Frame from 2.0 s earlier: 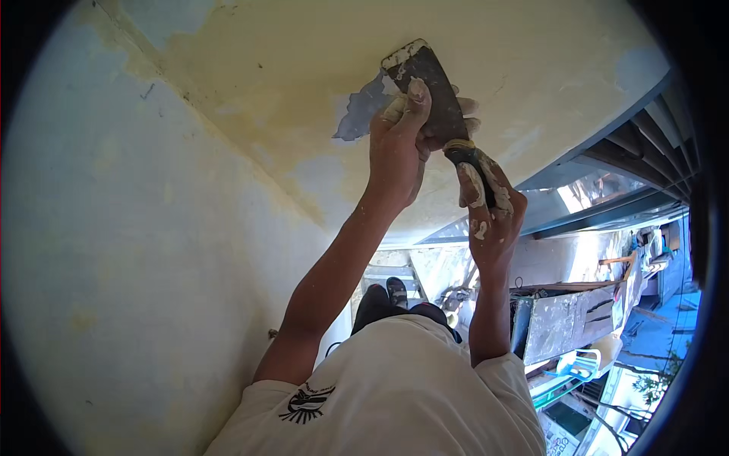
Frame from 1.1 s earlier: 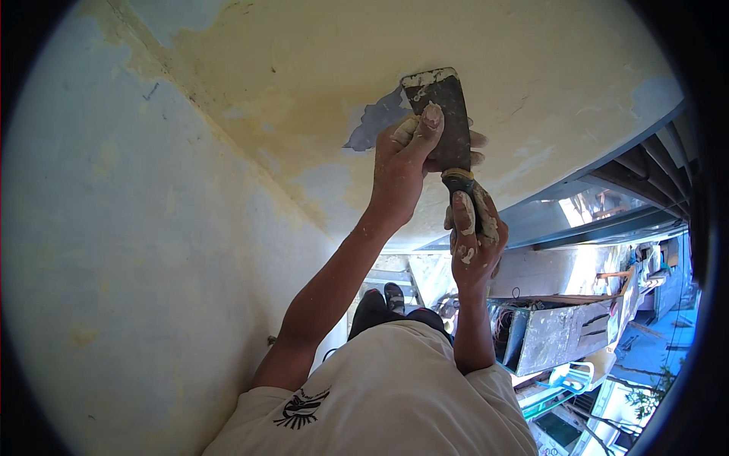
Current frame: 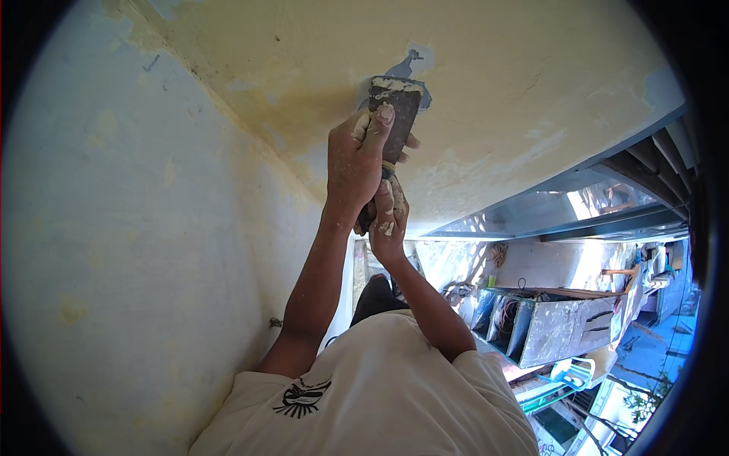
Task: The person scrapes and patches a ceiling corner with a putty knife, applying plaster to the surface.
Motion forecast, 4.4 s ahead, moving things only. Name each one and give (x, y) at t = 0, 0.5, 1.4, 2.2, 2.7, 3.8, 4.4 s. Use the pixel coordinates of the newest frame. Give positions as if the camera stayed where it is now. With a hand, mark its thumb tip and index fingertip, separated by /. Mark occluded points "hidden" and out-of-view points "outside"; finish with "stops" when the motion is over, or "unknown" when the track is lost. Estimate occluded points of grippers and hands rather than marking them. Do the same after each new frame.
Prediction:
putty knife with black handle: (388, 152) (394, 140) (395, 150) (397, 156) (398, 156) (403, 145) (407, 139)
left hand: (391, 103)/(403, 118) (395, 96)/(409, 112) (399, 99)/(413, 122) (395, 99)/(410, 121) (400, 99)/(412, 120) (401, 90)/(414, 111) (410, 77)/(421, 104)
right hand: (379, 185)/(368, 184) (385, 176)/(373, 178) (382, 187)/(370, 193) (391, 190)/(377, 202) (387, 194)/(370, 200) (389, 190)/(377, 180) (397, 182)/(379, 195)

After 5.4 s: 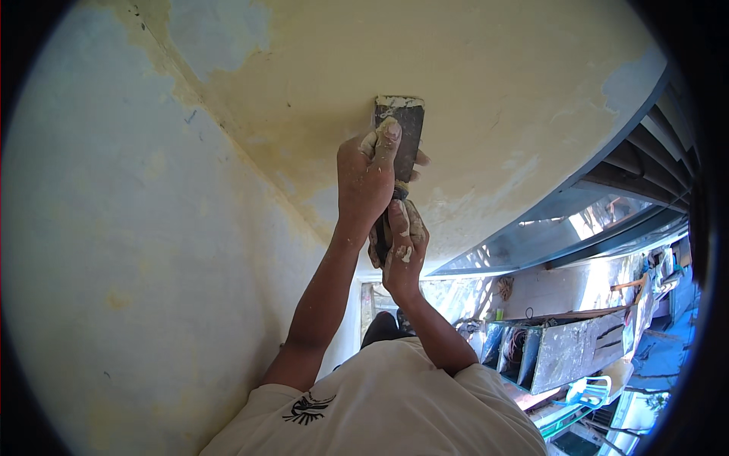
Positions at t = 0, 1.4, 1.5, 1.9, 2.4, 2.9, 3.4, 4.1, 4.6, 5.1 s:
putty knife with black handle: (400, 171) (409, 189) (409, 182) (407, 187) (396, 182) (397, 192) (399, 183) (405, 187) (404, 193) (393, 192)
left hand: (395, 126)/(408, 147) (402, 142)/(418, 157) (405, 135)/(420, 152) (402, 146)/(418, 161) (397, 143)/(407, 152) (397, 150)/(406, 162) (402, 139)/(411, 156) (393, 153)/(403, 162) (390, 160)/(397, 163) (384, 156)/(386, 166)
right hand: (396, 208)/(385, 225) (406, 218)/(398, 232) (407, 213)/(400, 228) (406, 218)/(400, 230) (385, 212)/(372, 215) (379, 228)/(374, 213) (389, 212)/(375, 218) (405, 224)/(416, 200) (412, 233)/(420, 206) (400, 228)/(403, 209)

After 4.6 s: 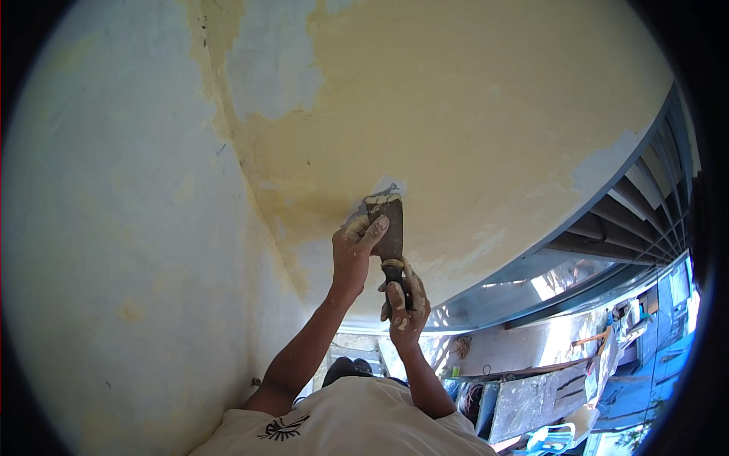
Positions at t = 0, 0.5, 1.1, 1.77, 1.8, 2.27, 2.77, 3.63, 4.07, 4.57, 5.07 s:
putty knife with black handle: (390, 249) (380, 246) (371, 238) (371, 250) (371, 250) (371, 249) (369, 248) (373, 247) (372, 249) (372, 247) (375, 236)
left hand: (383, 219)/(387, 221) (378, 214)/(377, 223) (373, 208)/(375, 212) (371, 221)/(372, 222) (371, 221)/(372, 222) (367, 220)/(368, 221) (366, 219)/(368, 221) (373, 219)/(374, 223) (373, 218)/(371, 226) (375, 215)/(373, 226) (378, 205)/(377, 214)
right hand: (393, 285)/(401, 262) (381, 279)/(384, 263) (372, 272)/(374, 255) (370, 284)/(374, 265) (370, 284)/(374, 265) (371, 281)/(376, 265) (369, 279)/(374, 262) (371, 276)/(363, 268) (367, 280)/(359, 272) (365, 278)/(359, 272) (368, 269)/(358, 263)

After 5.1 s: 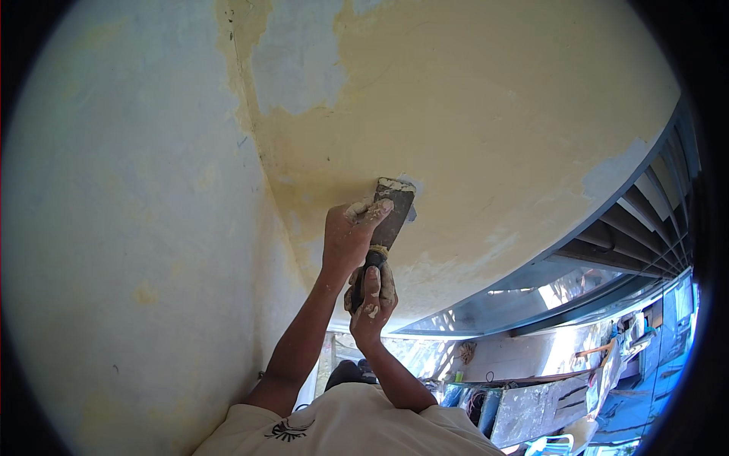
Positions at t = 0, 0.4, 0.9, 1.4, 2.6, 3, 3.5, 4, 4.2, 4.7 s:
putty knife with black handle: (383, 236) (382, 240) (398, 243) (415, 239) (403, 241) (395, 243) (397, 243) (410, 240) (405, 242) (400, 243)
left hand: (387, 205)/(386, 214) (385, 208)/(386, 216) (391, 216)/(397, 222) (396, 212)/(405, 217) (385, 212)/(395, 220) (375, 213)/(385, 220) (377, 212)/(385, 218) (392, 210)/(398, 220) stops
right hand: (374, 269)/(365, 262) (376, 273)/(368, 262) (408, 278)/(408, 261) (425, 273)/(428, 260) (413, 277)/(413, 262) (412, 277)/(411, 269) (409, 277)/(412, 258) (420, 275)/(417, 258) (417, 275)/(415, 258) (408, 275)/(402, 264)

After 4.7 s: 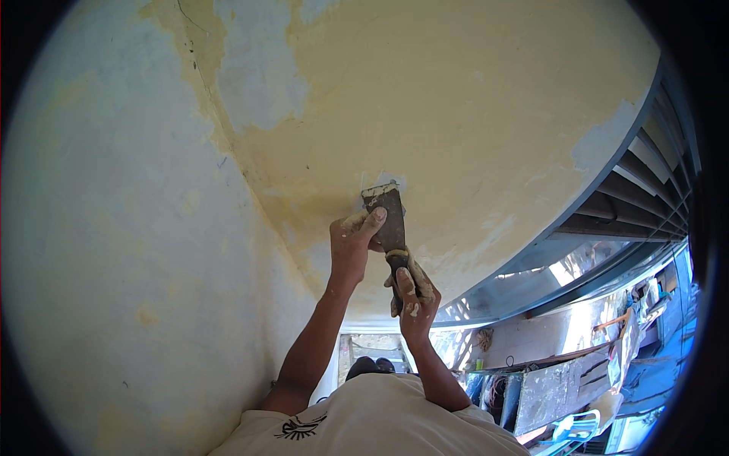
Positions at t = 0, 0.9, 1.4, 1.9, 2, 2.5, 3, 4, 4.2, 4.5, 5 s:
putty knife with black handle: (393, 239) (389, 239) (387, 237) (386, 235) (388, 237) (381, 237) (381, 223) (410, 330) (408, 331) (450, 297) (457, 223)
left hand: (382, 209)/(387, 221) (387, 202)/(389, 215) (384, 199)/(381, 221) (383, 195)/(383, 211) (383, 200)/(380, 216) (381, 197)/(376, 215) (375, 191)/(378, 203) (383, 367)/(386, 360) (397, 339)/(400, 330) (435, 295)/(433, 301) (427, 202)/(451, 202)
right hand: (404, 271)/(398, 260) (393, 270)/(389, 258) (393, 269)/(393, 253) (390, 269)/(390, 253) (391, 269)/(390, 253) (387, 269)/(386, 254) (385, 264)/(383, 247) (421, 347)/(420, 338) (424, 348)/(420, 339) (465, 319)/(470, 306) (497, 258)/(509, 235)

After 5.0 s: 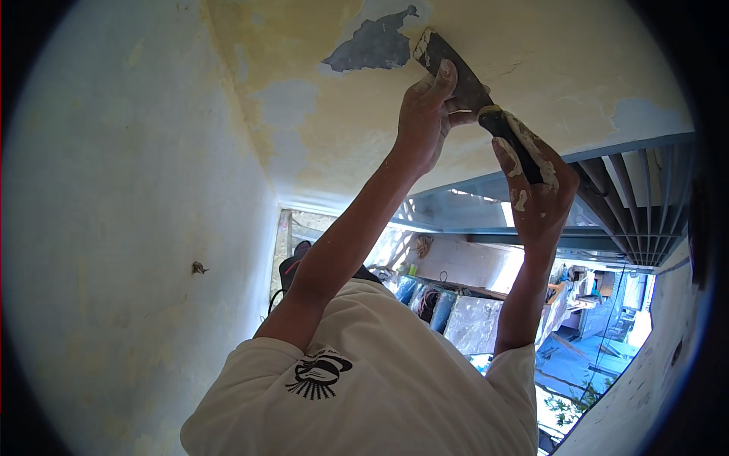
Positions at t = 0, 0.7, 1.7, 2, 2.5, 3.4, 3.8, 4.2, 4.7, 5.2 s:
putty knife with black handle: (476, 99) (468, 102) (459, 111) (464, 114) (463, 112) (403, 106) (413, 96) (419, 97) (422, 76) (373, 209)
left hand: (445, 61)/(471, 76) (431, 61)/(458, 83) (427, 69)/(451, 92) (439, 70)/(459, 92) (433, 73)/(452, 94) (422, 63)/(418, 83) (430, 55)/(424, 80) (438, 56)/(431, 84) (431, 31)/(430, 56) (310, 210)/(303, 197)
right hand: (513, 162)/(537, 142) (494, 165)/(515, 141) (483, 165)/(501, 153) (488, 164)/(503, 155) (485, 169)/(500, 152) (396, 139)/(383, 137) (406, 129)/(389, 128) (411, 133)/(396, 127) (419, 121)/(405, 115) (371, 214)/(378, 213)

